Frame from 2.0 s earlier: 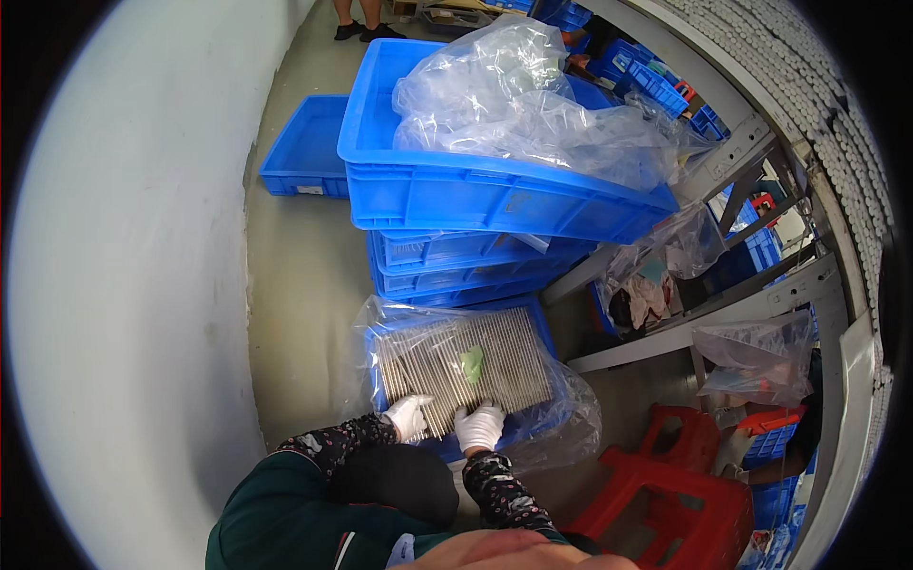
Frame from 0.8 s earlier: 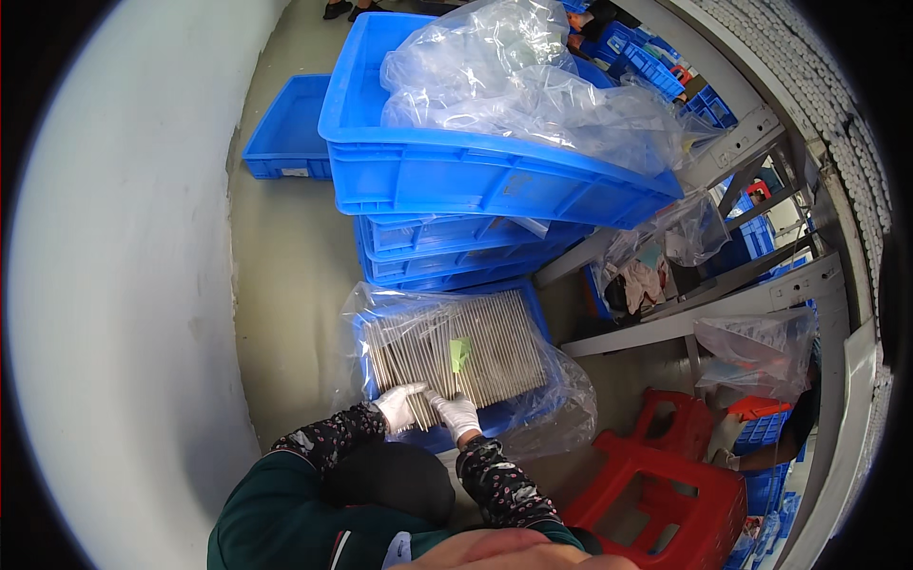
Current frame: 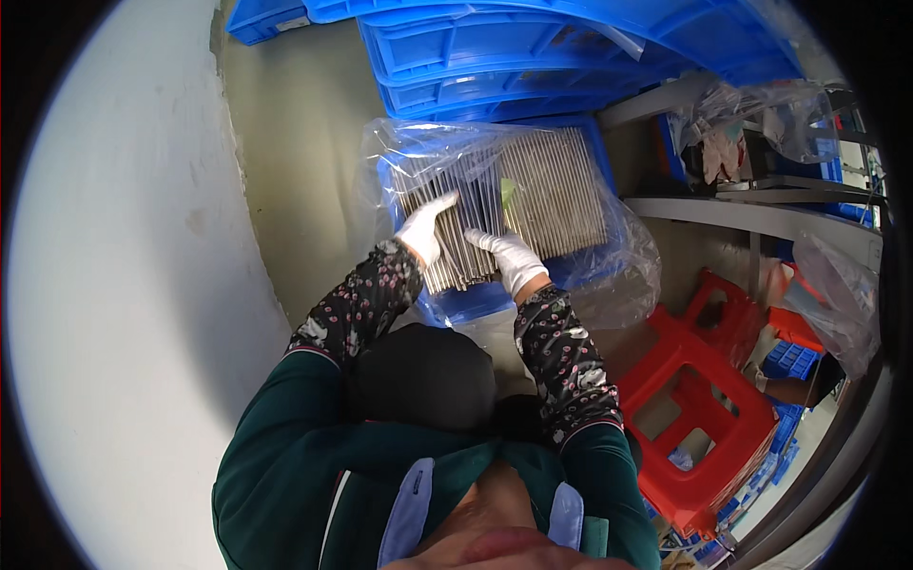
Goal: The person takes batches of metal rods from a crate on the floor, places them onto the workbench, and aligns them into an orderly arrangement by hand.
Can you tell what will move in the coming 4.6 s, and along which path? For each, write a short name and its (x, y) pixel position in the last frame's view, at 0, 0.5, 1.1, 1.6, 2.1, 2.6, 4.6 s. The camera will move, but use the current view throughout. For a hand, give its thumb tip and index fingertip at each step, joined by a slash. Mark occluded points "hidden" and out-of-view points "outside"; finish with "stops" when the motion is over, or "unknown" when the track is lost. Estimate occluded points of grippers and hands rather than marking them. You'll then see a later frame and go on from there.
bundle of metal rods: (459, 221) (466, 238) (662, 269) (776, 491) hidden hidden outside
left hand: (456, 197)/(464, 197) (481, 241)/(489, 242) (705, 328)/(713, 303) unknown
right hand: (469, 231)/(470, 228) (482, 289)/(492, 255) (656, 391)/(684, 338) outside unknown

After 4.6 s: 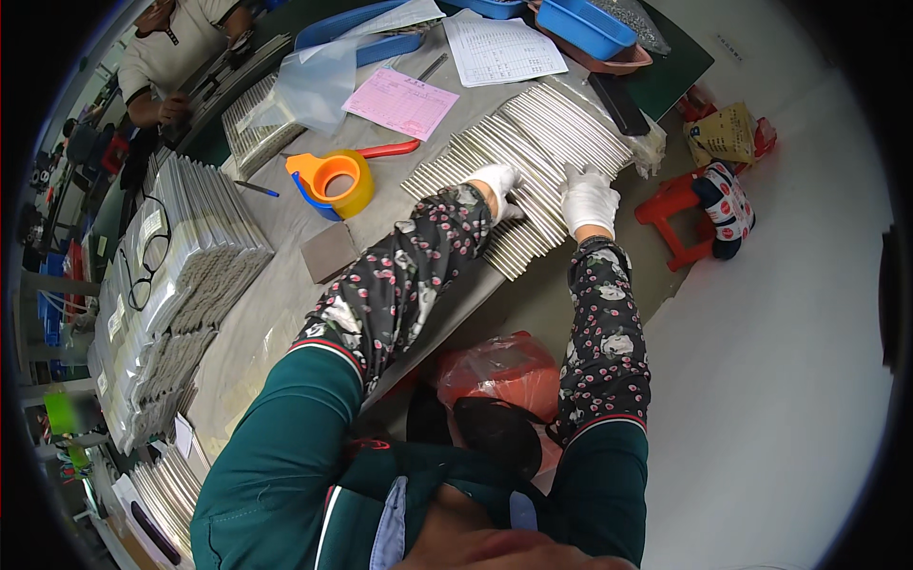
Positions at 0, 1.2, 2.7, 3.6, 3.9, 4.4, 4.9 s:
bundle of metal rods: (499, 192) (525, 193) (512, 188) (510, 188) (518, 187) (504, 184) (534, 198)
left hand: (530, 198)/(529, 192) (307, 315)/(279, 291) (308, 305)/(286, 277) unknown
right hand: (584, 197)/(591, 185) (500, 218)/(539, 178) (458, 185)/(485, 153) (629, 199)/(633, 198) (625, 198)/(616, 193) (597, 233)/(586, 226) (584, 256)/(591, 254)

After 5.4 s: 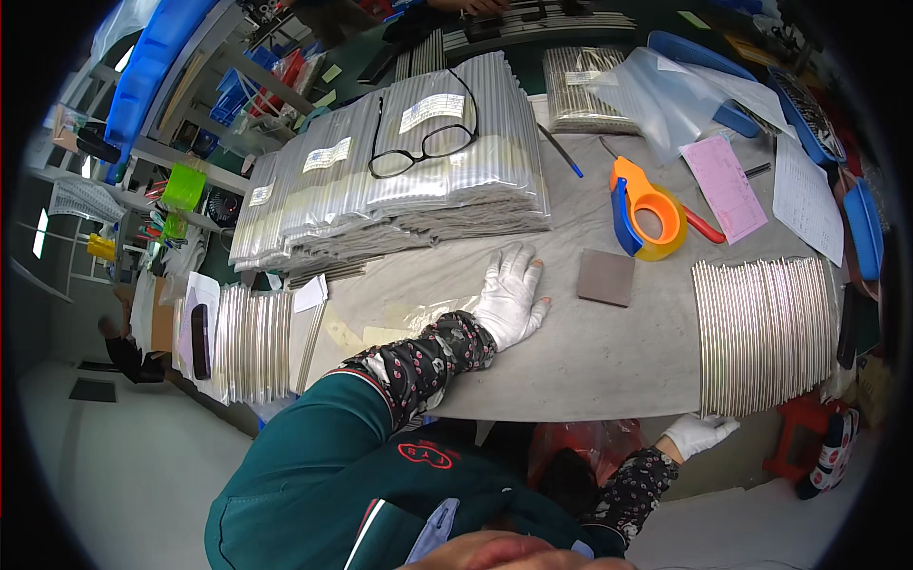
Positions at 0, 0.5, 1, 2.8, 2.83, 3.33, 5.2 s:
right hand: (739, 421)/(740, 411) (705, 447)/(706, 432) (566, 449)/(567, 440) (447, 443)/(453, 442) (446, 446)/(451, 445) (433, 468)/(440, 466) (433, 456)/(437, 456)

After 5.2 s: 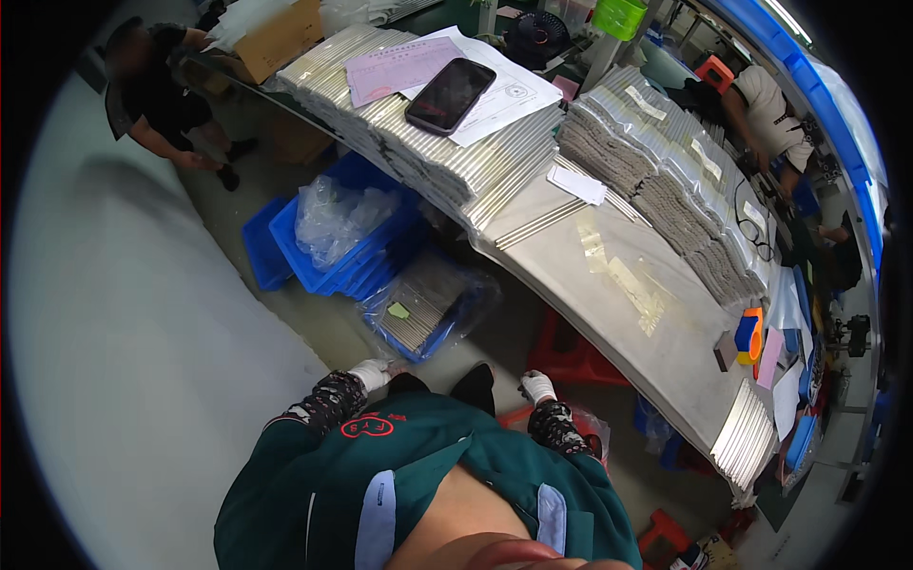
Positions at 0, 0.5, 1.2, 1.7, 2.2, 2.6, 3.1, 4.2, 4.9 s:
left hand: (388, 379)/(384, 370) (380, 432)/(380, 428) (391, 410)/(397, 412) (400, 156)/(410, 139) (459, 64)/(488, 58) (463, 70)/(493, 67) (471, 69)/(493, 67) (469, 63)/(484, 56) (680, 432)/(780, 514)
right hand: (521, 376)/(520, 378) (484, 434)/(484, 429) (525, 311)/(527, 304) (583, 266)/(601, 254) stops

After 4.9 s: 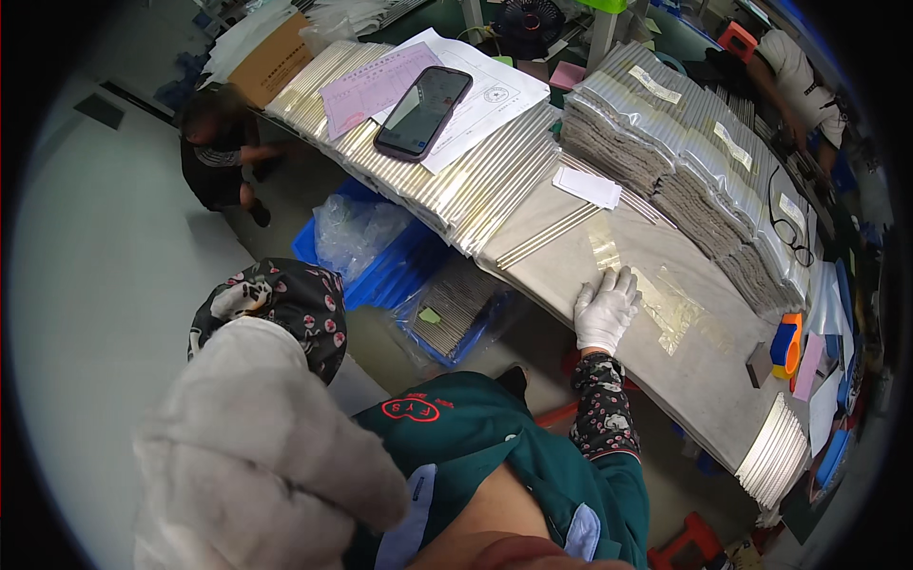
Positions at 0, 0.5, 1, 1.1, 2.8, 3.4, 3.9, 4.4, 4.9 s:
left hand: outside (389, 166)/(399, 130) (434, 180)/(422, 147) (435, 183)/(423, 149) unknown
right hand: (595, 286)/(614, 271) (598, 292)/(619, 277) (596, 292)/(618, 279) (596, 292)/(618, 279) (598, 299)/(606, 289) (485, 418)/(488, 414) (482, 427)/(485, 428) (488, 437)/(492, 430) (483, 442)/(486, 436)

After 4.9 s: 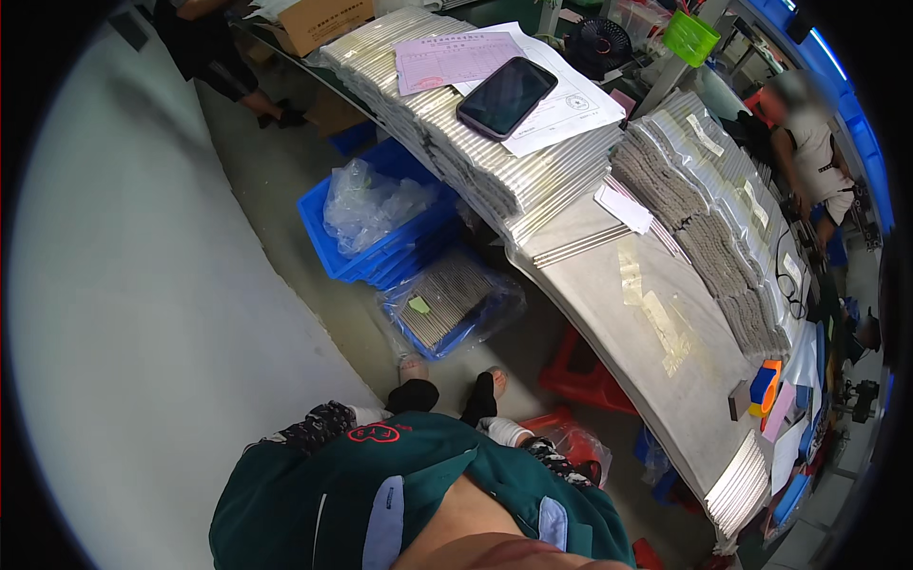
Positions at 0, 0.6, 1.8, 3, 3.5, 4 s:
left hand: (391, 424)/(398, 420) (396, 405)/(399, 404) (426, 332)/(419, 338) stops
right hand: (475, 437)/(477, 431) (470, 436)/(468, 434) (447, 337)/(446, 341) (431, 331)/(427, 336) (446, 321)/(455, 325) (441, 321)/(454, 329)

